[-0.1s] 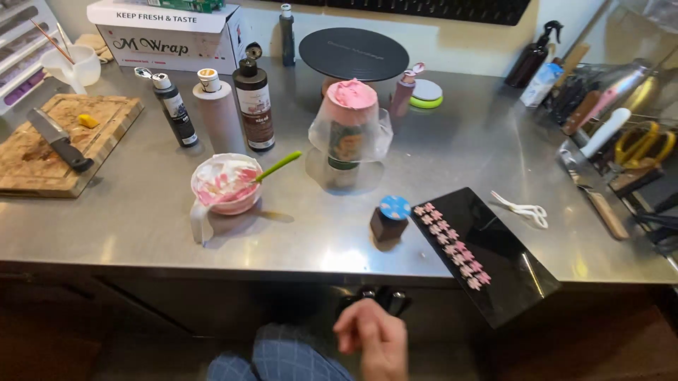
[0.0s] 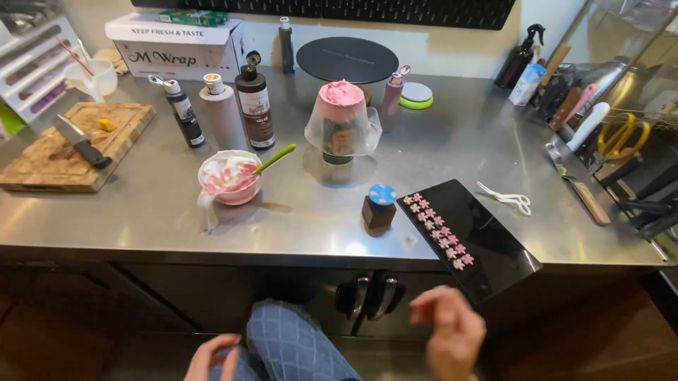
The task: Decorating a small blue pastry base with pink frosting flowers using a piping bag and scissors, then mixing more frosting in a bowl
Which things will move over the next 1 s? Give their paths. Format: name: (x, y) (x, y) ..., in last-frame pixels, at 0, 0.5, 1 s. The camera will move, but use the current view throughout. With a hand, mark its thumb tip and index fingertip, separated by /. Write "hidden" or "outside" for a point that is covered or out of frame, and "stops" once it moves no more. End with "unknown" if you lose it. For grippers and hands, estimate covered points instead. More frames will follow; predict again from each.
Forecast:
black tray with pink frosting flowers: (467, 237) (469, 235) (454, 214)
left hand: (247, 339)/(248, 327) (346, 252)/(331, 227) (347, 190)/(319, 164)
right hand: (446, 297)/(416, 303) (513, 285)/(506, 248) (466, 280)/(484, 227)

